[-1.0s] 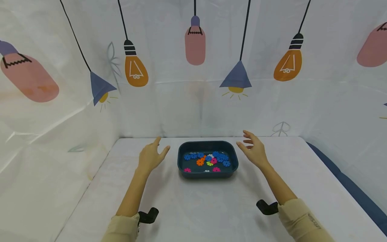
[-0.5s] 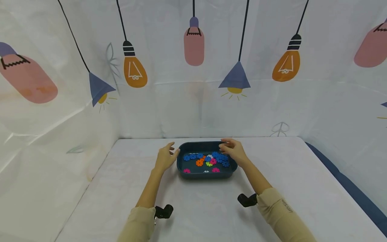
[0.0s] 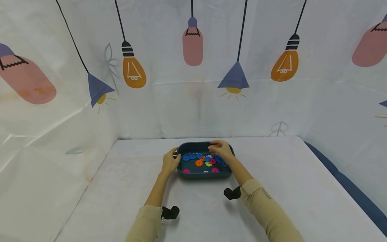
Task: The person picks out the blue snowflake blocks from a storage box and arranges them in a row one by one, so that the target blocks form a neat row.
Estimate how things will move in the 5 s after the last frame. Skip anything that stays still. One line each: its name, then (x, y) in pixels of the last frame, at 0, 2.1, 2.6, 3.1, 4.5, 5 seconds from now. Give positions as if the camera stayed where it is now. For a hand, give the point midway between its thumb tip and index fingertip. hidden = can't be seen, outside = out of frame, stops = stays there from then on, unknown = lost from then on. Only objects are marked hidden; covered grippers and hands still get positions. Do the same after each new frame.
blue snowflake block: (193, 157) hidden (184, 158) hidden (197, 170) (193, 187)
right hand: (211, 146) (184, 157) (186, 157) (181, 159) (200, 169) (195, 187)

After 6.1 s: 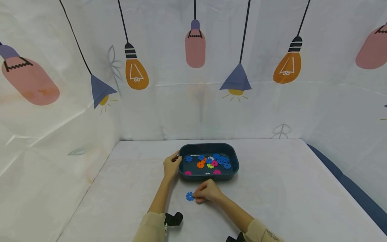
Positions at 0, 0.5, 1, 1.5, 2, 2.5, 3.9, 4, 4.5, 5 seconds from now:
blue snowflake block: (189, 159) (189, 159) (189, 159) (189, 159) (187, 159) hidden (200, 160) (202, 162) (206, 179) (203, 193)
right hand: (194, 199) (198, 176) (198, 154) (194, 152) (190, 156) (182, 160) (204, 161) (205, 163) (210, 181) (207, 194)

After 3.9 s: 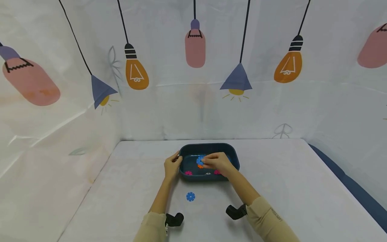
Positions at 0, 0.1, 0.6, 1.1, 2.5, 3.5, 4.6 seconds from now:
blue snowflake block: (200, 161) (202, 163) (206, 179) (203, 193) (199, 196) stops
right hand: (204, 161) (205, 164) (210, 181) (207, 194) (202, 198) (204, 168) (203, 152)

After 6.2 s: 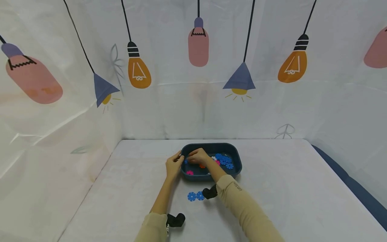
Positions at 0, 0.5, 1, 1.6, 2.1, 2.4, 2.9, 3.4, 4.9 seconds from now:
blue snowflake block: (187, 161) (189, 163) (188, 162) (188, 161) (201, 159) (215, 166) (220, 179) (219, 189) (210, 197)
right hand: (188, 159) (194, 159) (185, 166) (189, 162) (204, 160) (218, 166) (225, 181) (223, 191) (213, 198)

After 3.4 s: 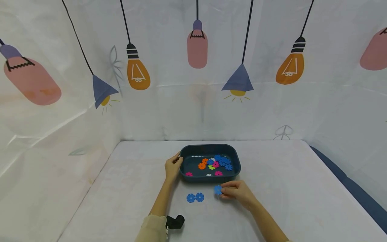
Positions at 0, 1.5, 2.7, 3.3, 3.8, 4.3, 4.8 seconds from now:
blue snowflake block: (218, 190) (209, 198) stops
blue snowflake block: (210, 162) (210, 162) (210, 162) (210, 162) (210, 162) (203, 164) (194, 170)
right hand: (222, 191) (212, 199) (215, 173) (215, 152) (212, 156) (206, 159) (196, 168)

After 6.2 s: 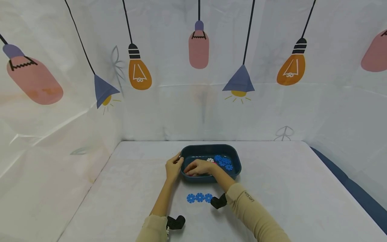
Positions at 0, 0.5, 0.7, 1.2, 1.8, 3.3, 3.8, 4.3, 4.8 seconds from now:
blue snowflake block: hidden (191, 162) (195, 160) (210, 158) (229, 169) (221, 198) (219, 198) stops
orange snowflake block: hidden (192, 168) (195, 175) stops
right hand: (185, 175) (192, 163) (196, 159) (213, 157) (233, 170) (225, 199) (223, 198) unknown

